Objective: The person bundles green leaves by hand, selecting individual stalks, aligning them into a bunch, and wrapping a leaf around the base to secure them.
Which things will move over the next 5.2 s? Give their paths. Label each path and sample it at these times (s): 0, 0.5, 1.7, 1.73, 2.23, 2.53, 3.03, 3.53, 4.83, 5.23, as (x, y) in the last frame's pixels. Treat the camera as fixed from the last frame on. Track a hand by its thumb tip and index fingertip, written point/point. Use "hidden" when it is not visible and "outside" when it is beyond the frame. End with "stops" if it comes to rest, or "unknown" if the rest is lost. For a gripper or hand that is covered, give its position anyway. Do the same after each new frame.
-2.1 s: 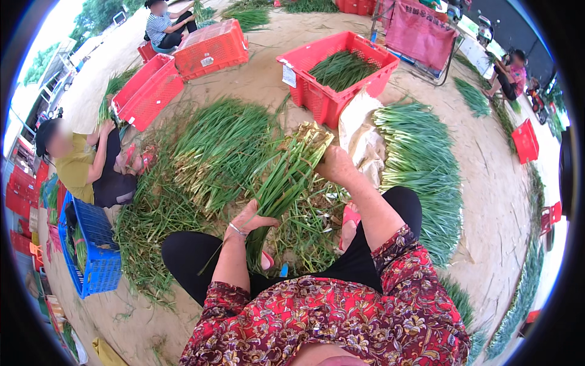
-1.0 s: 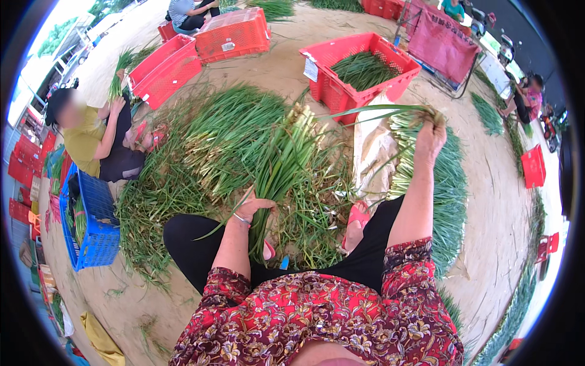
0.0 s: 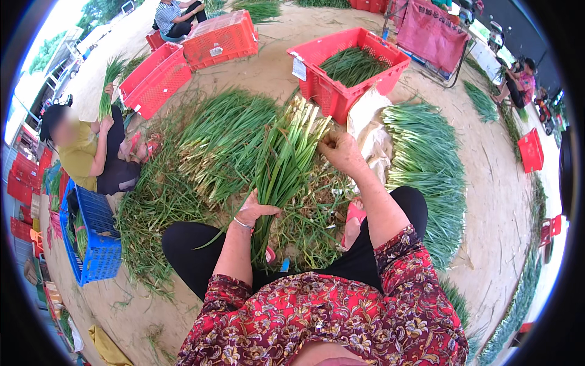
bunch of green stalks: (282, 165) (269, 163) (260, 162) (261, 163) (263, 157) (275, 160) (277, 164) (283, 163) (272, 166) (277, 166)
left hand: (278, 210)/(277, 188) (271, 199)/(274, 189) (266, 194)/(266, 185) (266, 194)/(267, 185) (270, 191)/(267, 179) (276, 198)/(274, 182) (278, 201)/(275, 180) (280, 203)/(276, 181) (267, 210)/(275, 192) (272, 207)/(276, 191)
right hand: (319, 147)/(325, 147) (379, 120)/(379, 125) (375, 113)/(376, 128) (379, 113)/(380, 128) (325, 183)/(321, 170) (323, 153)/(319, 138) (326, 134)/(326, 133) (316, 153)/(331, 141) (331, 134)/(330, 121) (315, 154)/(316, 145)

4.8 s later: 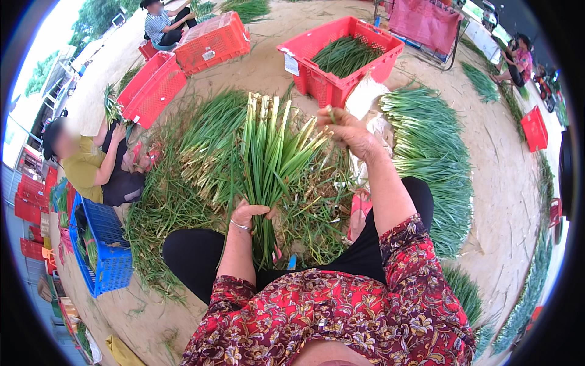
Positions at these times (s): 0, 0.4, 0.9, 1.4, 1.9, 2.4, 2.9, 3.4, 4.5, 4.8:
bunch of green stalks: (268, 165) (271, 165) (259, 163) (267, 164) (264, 163) (261, 164) (264, 164) (265, 171) (280, 164) (275, 166)
left hand: (266, 210)/(273, 190) (270, 206)/(274, 190) (264, 202)/(271, 188) (266, 201)/(271, 186) (266, 200)/(274, 187) (262, 197)/(271, 183) (267, 194)/(276, 183) (270, 192)/(287, 180) (278, 210)/(290, 193) (277, 202)/(283, 191)
right hand: (323, 128)/(321, 115) (308, 149)/(309, 140) (335, 117)/(338, 115) (313, 139)/(315, 136) (297, 155)/(298, 145) (302, 163)/(299, 166) (298, 175)/(303, 184) (291, 229)/(295, 223) (323, 121)/(323, 120) (343, 109)/(346, 110)

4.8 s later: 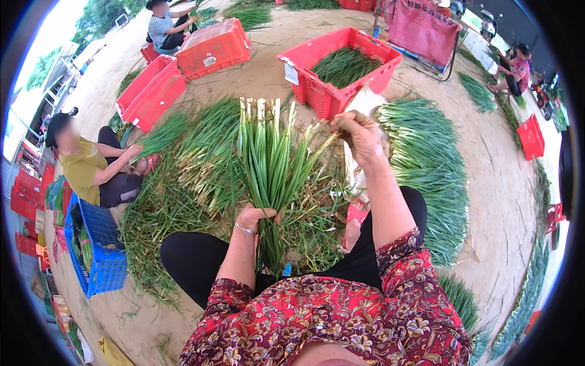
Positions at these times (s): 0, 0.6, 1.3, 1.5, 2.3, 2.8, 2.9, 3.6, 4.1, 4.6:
bunch of green stalks: (271, 174) (277, 174) (295, 187) (294, 185) (287, 182) (289, 182) (289, 183) (290, 181) (290, 182) (286, 178)
left hand: (273, 210)/(279, 199) (276, 213)/(277, 202) (279, 225)/(285, 212) (275, 227)/(282, 213) (275, 220)/(278, 210) (274, 224)/(278, 204) (274, 223)/(278, 204) (274, 222)/(277, 200) (280, 219)/(281, 197) (284, 211)/(280, 186)
right hand: (340, 119)/(343, 120) (320, 132)/(321, 126) (325, 143)/(323, 141) (328, 139)/(328, 145) (343, 120)/(347, 116) (342, 115)/(342, 115) (336, 123)/(338, 122) (332, 123)/(330, 124) (312, 147)/(313, 134) (319, 131)/(316, 138)

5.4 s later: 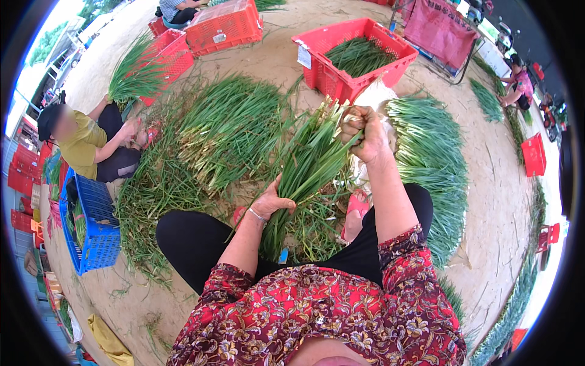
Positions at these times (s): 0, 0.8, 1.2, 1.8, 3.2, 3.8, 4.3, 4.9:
bunch of green stalks: (306, 167) (315, 169) (309, 168) (313, 168) (297, 154) (291, 157) (259, 141) (304, 150)
left hand: (295, 204)/(293, 171) (303, 210)/(300, 175) (299, 205)/(291, 171) (296, 204)/(295, 171) (290, 187)/(281, 158) (290, 186)/(285, 165) (273, 165)/(264, 152) (298, 184)/(290, 156)
right hand: (359, 106)/(363, 116) (341, 130)/(347, 122) (354, 121)/(356, 101) (346, 130)/(342, 130) (312, 134)/(319, 127) (361, 125)/(358, 137) (327, 193)/(332, 175) (293, 148)/(295, 147)

